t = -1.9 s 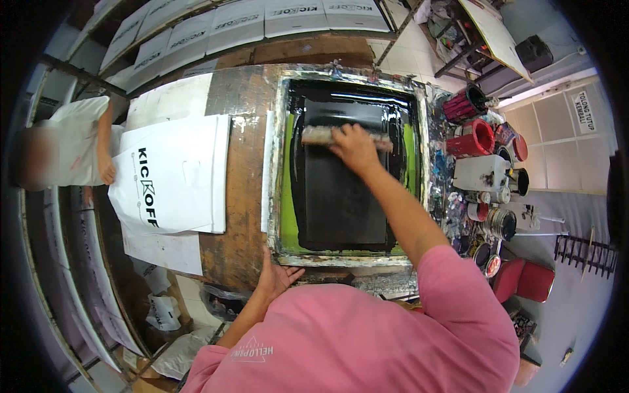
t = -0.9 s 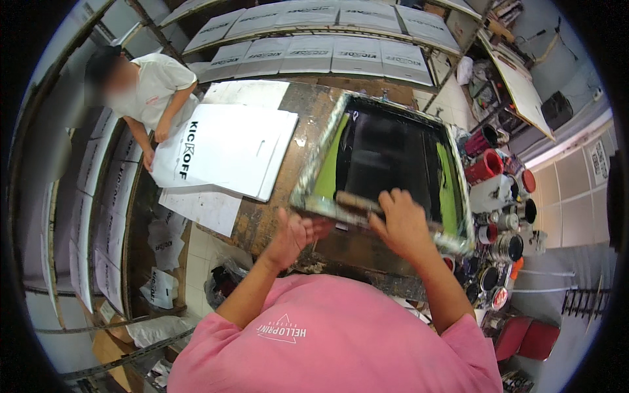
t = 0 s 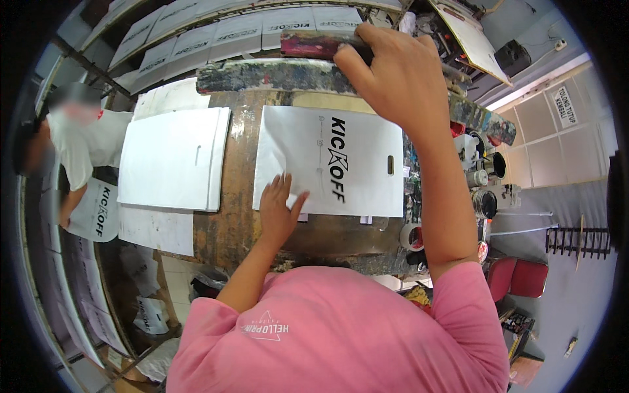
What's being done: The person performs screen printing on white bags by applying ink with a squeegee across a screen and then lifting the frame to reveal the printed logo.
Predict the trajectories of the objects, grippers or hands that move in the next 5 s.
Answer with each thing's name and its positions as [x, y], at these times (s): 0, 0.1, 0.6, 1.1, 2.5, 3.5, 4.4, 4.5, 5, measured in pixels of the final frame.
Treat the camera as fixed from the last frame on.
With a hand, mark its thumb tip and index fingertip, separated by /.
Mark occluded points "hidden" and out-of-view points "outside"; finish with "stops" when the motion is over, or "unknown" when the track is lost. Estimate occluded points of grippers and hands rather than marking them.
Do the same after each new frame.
wooden squeegee: [359, 47] [362, 45] [360, 70] [362, 55] [351, 103] [340, 218] [335, 113] [331, 134] [354, 194]
ink-stained screen printing frame: [356, 81] [359, 79] [361, 98] [365, 78] [356, 110] [336, 157] [332, 159] [332, 159] [342, 144]
white plastic bag: [331, 161] [336, 157] [245, 164] [96, 175] stops
white plastic bag: hidden [348, 199] [348, 199] [348, 199] [313, 197] hidden hidden hidden hidden
left hand: [305, 196]/[286, 173] [294, 173]/[281, 156] [177, 212]/[165, 197] [254, 189]/[243, 173] [287, 206]/[290, 199] [234, 219]/[264, 214] [240, 222]/[260, 229] [239, 222]/[261, 227] [208, 215]/[253, 199]
right hand: [344, 53]/[369, 54] [345, 49]/[370, 53] [338, 71]/[358, 71] [350, 56]/[375, 61] [336, 109]/[359, 95] [328, 227]/[335, 217] [318, 120]/[324, 114] [317, 137]/[323, 132] [333, 203]/[344, 187]

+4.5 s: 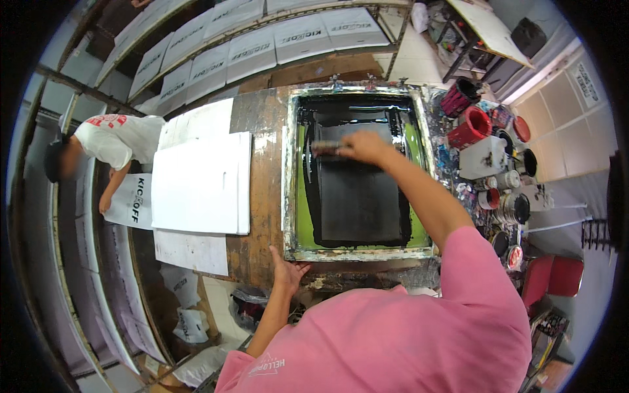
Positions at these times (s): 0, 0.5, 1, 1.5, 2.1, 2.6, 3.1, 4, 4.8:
wooden squeegee: [354, 149] [375, 220] [387, 131] [382, 79] [370, 116] [377, 211] [352, 108] [362, 236] [381, 179]
ink-stained screen printing frame: [358, 174] [360, 167] [374, 133] [371, 102] [362, 120] [365, 165] [360, 172] [360, 172] [369, 141]
white plastic bag: hidden hidden [336, 220] [360, 180] [232, 190] [195, 190] [195, 190] [195, 190] hidden
left hand: [270, 244]/[293, 245] [234, 247]/[277, 227] [324, 239]/[301, 214] [307, 205]/[294, 187] [189, 219]/[175, 213] [246, 244]/[292, 222] [280, 248]/[305, 254] [278, 240]/[310, 241] [300, 226]/[296, 199]
right hand: [340, 154]/[346, 147] [353, 230]/[363, 214] [348, 136]/[374, 114] [336, 79]/[371, 67] [336, 124]/[365, 101] [369, 220]/[366, 193] [346, 116]/[338, 106] [349, 246]/[353, 231] [349, 187]/[371, 173]

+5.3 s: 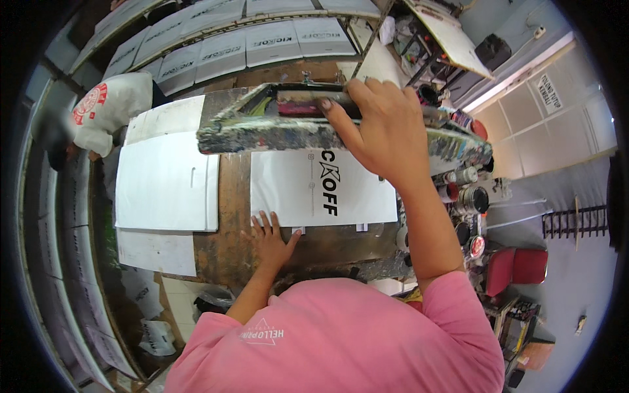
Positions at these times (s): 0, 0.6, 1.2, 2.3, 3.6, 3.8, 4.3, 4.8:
wooden squeegee: [356, 106] [358, 99] [362, 151] [316, 143] [356, 149] [359, 124] [364, 90] [366, 109]
ink-stained screen printing frame: [344, 118] [347, 113] [348, 142] [320, 171] [345, 140] [348, 128] [345, 110] [349, 119]
white plastic bag: [323, 184] [308, 183] [182, 214] [182, 214] hidden hidden hidden hidden
white plastic bag: hidden hidden [325, 192] [325, 192] [325, 192] [325, 192] [332, 175] [259, 188]
left hand: [299, 233]/[271, 213] [239, 215]/[228, 202] [223, 223]/[220, 191] [255, 241]/[276, 246] [289, 219]/[273, 188] [303, 234]/[277, 209] [304, 210]/[284, 189] [196, 224]/[185, 212]
right hand: [328, 110]/[352, 99] [327, 98]/[353, 90] [330, 155]/[355, 111] [304, 152]/[306, 141] [338, 151]/[355, 139] [338, 126]/[357, 114] [340, 87]/[359, 82] [338, 107]/[356, 97]

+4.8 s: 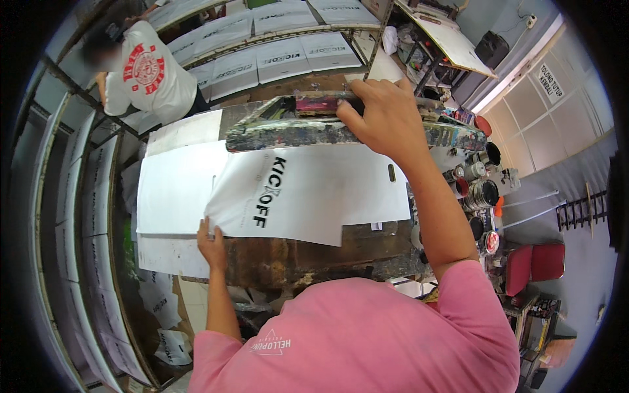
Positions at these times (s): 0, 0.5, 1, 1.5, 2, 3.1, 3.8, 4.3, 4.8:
wooden squeegee: [364, 103] [363, 150] [348, 237] [331, 145] [330, 141] [358, 113] [356, 82] [355, 103] [358, 192]
ink-stained screen printing frame: [354, 120] [350, 137] [337, 172] [337, 172] [337, 172] [353, 121] [352, 102] [348, 114] [341, 156]
white plastic bag: [275, 195] [234, 201] [234, 201] [234, 201] [234, 201] hidden hidden hidden hidden
white plastic bag: [364, 185] [364, 185] [364, 185] [364, 185] [364, 185] [364, 185] [335, 168] [253, 207] [203, 194]
left hand: [216, 229]/[205, 217] [244, 215]/[263, 185] [269, 239]/[297, 244] [271, 243]/[293, 251] [265, 244]/[292, 248] [316, 236]/[291, 216] [274, 211]/[269, 201] [198, 233]/[185, 226] [262, 231]/[287, 213]
right hand: [340, 103]/[355, 95] [342, 157]/[352, 122] [338, 249]/[338, 234] [320, 155]/[323, 144] [317, 148]/[321, 140] [336, 117]/[353, 107] [331, 83]/[351, 82] [331, 105]/[346, 92] [337, 205]/[342, 174]

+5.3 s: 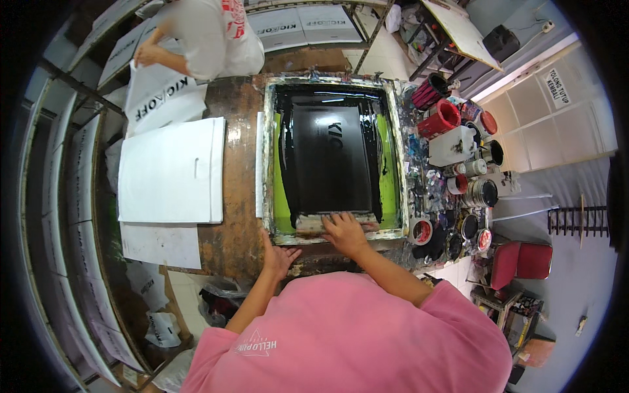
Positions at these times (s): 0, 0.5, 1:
wooden squeegee: [336, 223] [326, 113] [333, 143]
left hand: [260, 229]/[287, 232] [257, 234]/[284, 238] [250, 241]/[281, 238]
right hand: [323, 234]/[323, 215] [311, 119]/[317, 111] [315, 149]/[322, 138]

